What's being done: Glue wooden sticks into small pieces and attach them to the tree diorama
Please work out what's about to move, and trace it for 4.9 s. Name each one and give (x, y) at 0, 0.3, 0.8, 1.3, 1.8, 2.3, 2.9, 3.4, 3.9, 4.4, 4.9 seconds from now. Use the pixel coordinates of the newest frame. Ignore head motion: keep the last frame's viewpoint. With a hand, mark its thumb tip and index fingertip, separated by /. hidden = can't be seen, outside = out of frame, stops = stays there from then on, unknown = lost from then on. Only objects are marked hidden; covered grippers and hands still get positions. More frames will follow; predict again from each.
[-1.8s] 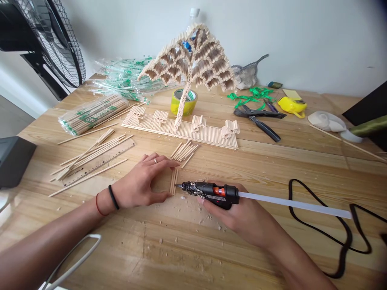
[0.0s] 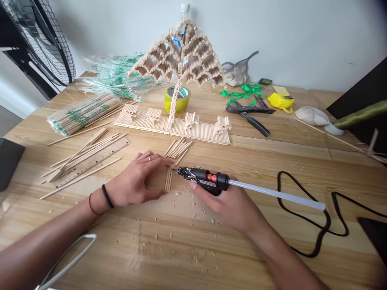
black hot glue gun: (205, 179) (207, 179) (206, 180) (208, 182) (204, 180) (195, 185) stops
small panel of glued wooden sticks: (167, 180) (168, 179) (168, 179) (167, 180) (168, 180) (175, 191) (177, 192) (177, 192) (177, 193) (158, 177) (144, 185)
short wooden stick: (170, 180) (171, 180) (171, 180) (170, 180) (168, 181) (176, 192) (179, 192) (179, 192) (180, 193) (160, 178) (155, 194)
left hand: (165, 191)/(175, 167) (165, 191)/(176, 166) (165, 190)/(176, 166) (165, 190)/(174, 164) (165, 193)/(175, 164) (172, 204)/(184, 172) (173, 207)/(185, 173) (174, 208)/(185, 173) (175, 212)/(184, 175) (155, 189)/(164, 163) (142, 184)/(154, 164)
right hand: (193, 181)/(192, 188) (195, 183)/(188, 182) (195, 184)/(190, 188) (195, 183)/(192, 187) (209, 186)/(202, 179) (183, 210)/(186, 172) (179, 210)/(183, 177) (179, 210)/(183, 178) (178, 214)/(184, 181) (209, 174)/(203, 178) (212, 171)/(216, 187)

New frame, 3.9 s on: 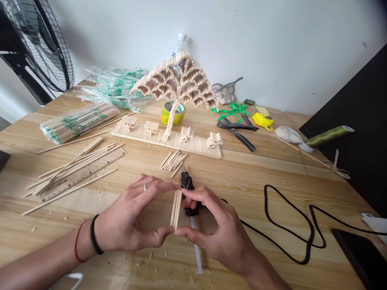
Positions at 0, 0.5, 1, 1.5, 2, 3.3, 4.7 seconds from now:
black hot glue gun: (190, 200) (190, 200) (190, 200) (190, 200) (194, 197) (219, 194) (203, 215)
small panel of glued wooden sticks: (175, 209) (155, 191) (140, 198) (140, 198) (140, 198) (158, 187) (159, 185)
short wooden stick: (178, 209) (159, 193) (155, 209) stops
left hand: (172, 227)/(182, 191) (152, 202)/(162, 176) (138, 197)/(151, 177) (152, 166)/(172, 153) (152, 172)/(167, 155) (151, 202)/(158, 172) (151, 201)/(162, 173)
right hand: (176, 231)/(181, 196) (205, 188)/(199, 192) (207, 185)/(211, 201) (207, 182)/(212, 195) (200, 209)/(194, 191) (204, 191)/(212, 200) (181, 215)/(190, 229)

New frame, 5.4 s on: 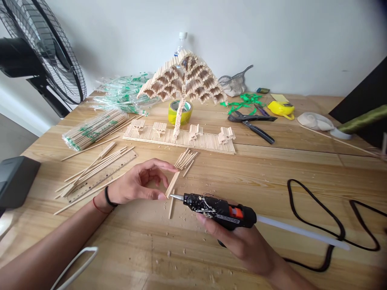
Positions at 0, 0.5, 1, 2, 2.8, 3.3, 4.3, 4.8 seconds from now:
black hot glue gun: (221, 213) (223, 211) (225, 209) (227, 204) (229, 201) (229, 198) (213, 209) (210, 209)
small panel of glued wooden sticks: (172, 184) (172, 185) (172, 187) (173, 188) (173, 189) (173, 189) (166, 202) (169, 203)
left hand: (165, 201)/(176, 172) (165, 201)/(176, 173) (165, 202)/(176, 174) (165, 205)/(177, 176) (165, 206)/(177, 177) (165, 205)/(177, 178) (158, 213)/(172, 194) (162, 214)/(175, 194)
right hand: (197, 212)/(209, 227) (200, 209)/(211, 224) (201, 207)/(209, 222) (204, 203)/(205, 215) (207, 199)/(210, 214) (207, 195)/(214, 212) (205, 213)/(200, 213) (203, 215)/(196, 195)

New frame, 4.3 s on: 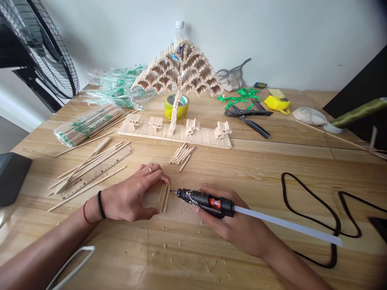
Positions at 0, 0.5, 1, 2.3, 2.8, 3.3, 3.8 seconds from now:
left hand: (154, 208)/(168, 189) (158, 209)/(171, 189) (160, 210)/(175, 188) (163, 209)/(178, 180) stops
right hand: (201, 206)/(196, 206) (199, 209)/(193, 189) (200, 207)/(192, 191) (203, 208)/(193, 191) (202, 208)/(196, 188) (203, 208)/(194, 190) (202, 209)/(193, 191)

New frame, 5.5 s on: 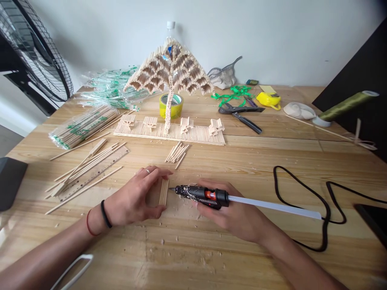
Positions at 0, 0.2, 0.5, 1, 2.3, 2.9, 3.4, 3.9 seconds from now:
black hot glue gun: hidden (211, 188) (222, 177) (218, 175) (240, 179) (235, 178) (234, 175) (235, 174)
small panel of glued wooden sticks: (164, 193) (161, 189) (160, 184) (166, 190) (159, 176) hidden hidden hidden
left hand: (162, 206)/(171, 176) (160, 203)/(166, 177) (159, 196)/(161, 172) (166, 206)/(169, 180) (158, 168)/(160, 159) (165, 156)/(163, 147) (156, 160)/(169, 140) (160, 162)/(171, 142)

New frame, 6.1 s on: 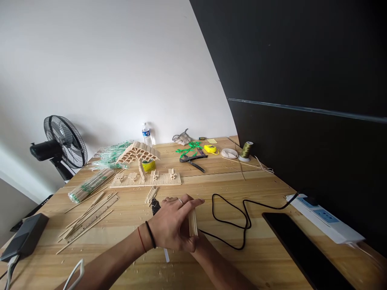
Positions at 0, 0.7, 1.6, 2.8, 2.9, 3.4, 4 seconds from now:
small panel of glued wooden sticks: (193, 223) (154, 203) (153, 220) (146, 204) stops
left hand: (193, 242)/(205, 202) (157, 214)/(154, 178) (157, 231)/(157, 204) (147, 213)/(146, 195) stops

